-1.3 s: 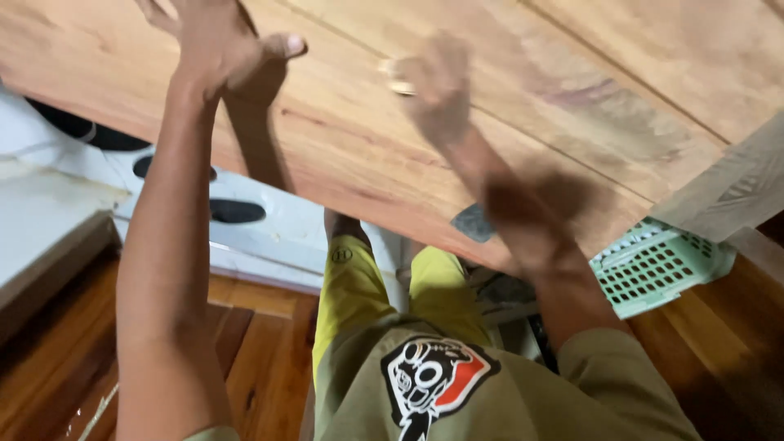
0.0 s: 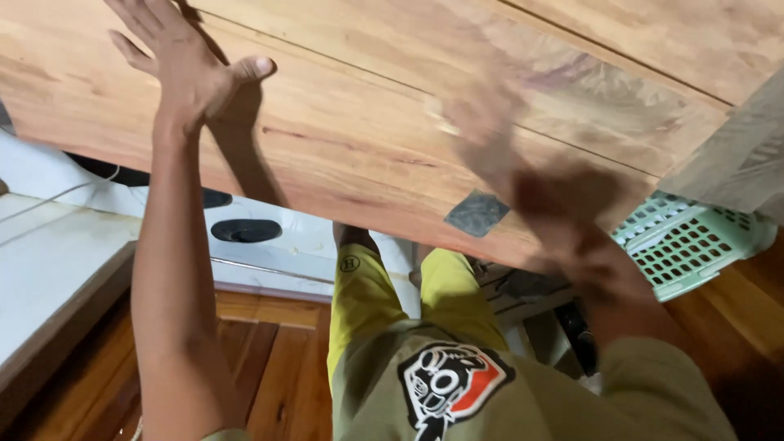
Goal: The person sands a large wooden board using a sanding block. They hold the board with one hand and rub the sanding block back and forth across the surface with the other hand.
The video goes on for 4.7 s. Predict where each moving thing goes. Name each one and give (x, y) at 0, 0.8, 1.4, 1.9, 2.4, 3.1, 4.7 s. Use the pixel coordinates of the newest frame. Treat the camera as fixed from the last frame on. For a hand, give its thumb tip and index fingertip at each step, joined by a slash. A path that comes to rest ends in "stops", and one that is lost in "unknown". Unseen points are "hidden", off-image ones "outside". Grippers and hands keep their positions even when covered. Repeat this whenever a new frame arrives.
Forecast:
small pale yellow sanding block: (441, 116) (522, 136) (502, 135) (489, 131) (476, 126) (520, 133) (512, 136)
left hand: (279, 68)/outside (279, 63)/outside (273, 61)/outside (273, 65)/outside (224, 11)/(188, 2) (224, 15)/outside outside
right hand: (451, 118)/(445, 111) (520, 124)/(520, 134) (525, 146)/(509, 130) (443, 113)/(436, 105) (503, 133)/(492, 136) (553, 124)/(537, 148) (509, 117)/(518, 127)

